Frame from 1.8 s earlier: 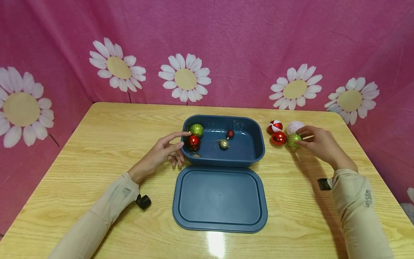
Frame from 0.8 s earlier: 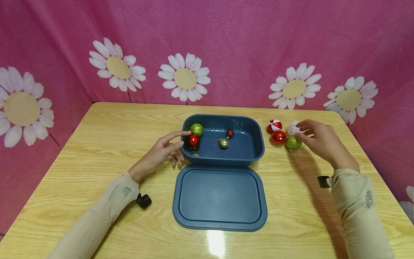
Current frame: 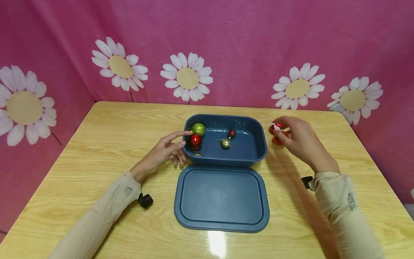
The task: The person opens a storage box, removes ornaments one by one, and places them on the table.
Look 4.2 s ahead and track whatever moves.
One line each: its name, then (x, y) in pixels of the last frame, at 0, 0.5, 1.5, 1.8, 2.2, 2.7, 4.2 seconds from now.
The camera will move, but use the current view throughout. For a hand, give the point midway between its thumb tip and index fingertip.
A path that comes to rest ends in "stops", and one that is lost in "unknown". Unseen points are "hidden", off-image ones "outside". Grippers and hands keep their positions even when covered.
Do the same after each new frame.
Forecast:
small gold ball ornament: (225, 144) (225, 144) (226, 143) (225, 146) (224, 147) (224, 148) (256, 139)
right hand: (272, 128) (249, 126) (224, 143) (226, 146) (226, 147) (225, 147) (256, 140)

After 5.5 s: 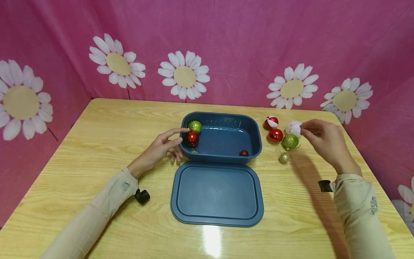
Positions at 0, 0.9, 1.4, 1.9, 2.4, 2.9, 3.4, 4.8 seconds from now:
small dark red ball ornament: (244, 153) (244, 153) (244, 153) (244, 153) (244, 153) hidden hidden (269, 126)
right hand: (298, 130) (295, 159) (304, 203) (277, 149) (245, 139) (234, 148) (233, 151) (267, 127)

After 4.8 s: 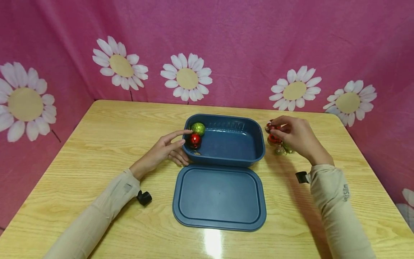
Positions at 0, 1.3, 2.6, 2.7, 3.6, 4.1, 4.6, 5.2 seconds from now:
small dark red ball ornament: (272, 129) (284, 133) stops
shiny red ball ornament: (195, 139) (195, 139) (195, 139) (195, 139) (195, 141) (196, 145) (198, 142) (204, 133)
right hand: (270, 129) (284, 129) (247, 126) (242, 126) (197, 141) (198, 145) (200, 141) (207, 131)

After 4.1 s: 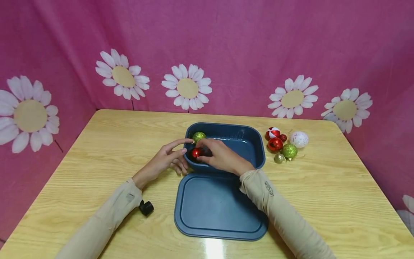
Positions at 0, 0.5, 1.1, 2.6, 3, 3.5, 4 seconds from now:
shiny red ball ornament: (197, 153) (199, 149) (205, 140) (243, 143) (269, 132) (288, 134) (286, 138)
right hand: (199, 152) (201, 148) (208, 138) (245, 142) (270, 132) (287, 133) (286, 137)

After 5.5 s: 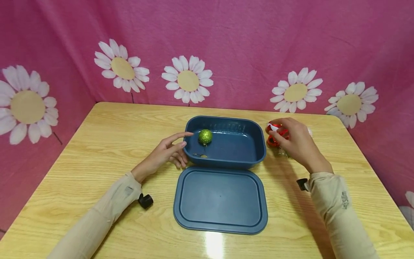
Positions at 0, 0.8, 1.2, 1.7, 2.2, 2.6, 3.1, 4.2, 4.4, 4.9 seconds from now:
small gold glitter ball ornament: (204, 156) (204, 156) (204, 156) (205, 156) (208, 156) (210, 153) (219, 144) (257, 138) (272, 131) (294, 132)
right hand: (269, 129) (226, 144) (210, 152) (208, 154) (210, 154) (212, 151) (219, 141) (256, 137) (270, 131) (291, 131)

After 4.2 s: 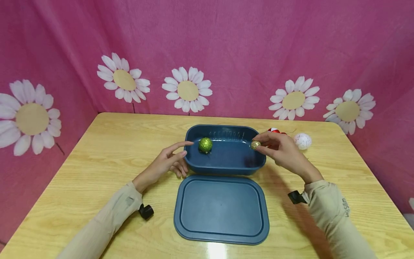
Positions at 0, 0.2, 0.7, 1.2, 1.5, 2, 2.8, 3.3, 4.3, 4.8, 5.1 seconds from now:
small gold glitter ball ornament: (256, 145) (270, 137) (293, 139) (288, 146) (286, 150) (284, 154) stops
right hand: (255, 144) (268, 138) (290, 137) (285, 144) (284, 147) (283, 152) (282, 144) (269, 140) (231, 141) (210, 144) (205, 148)

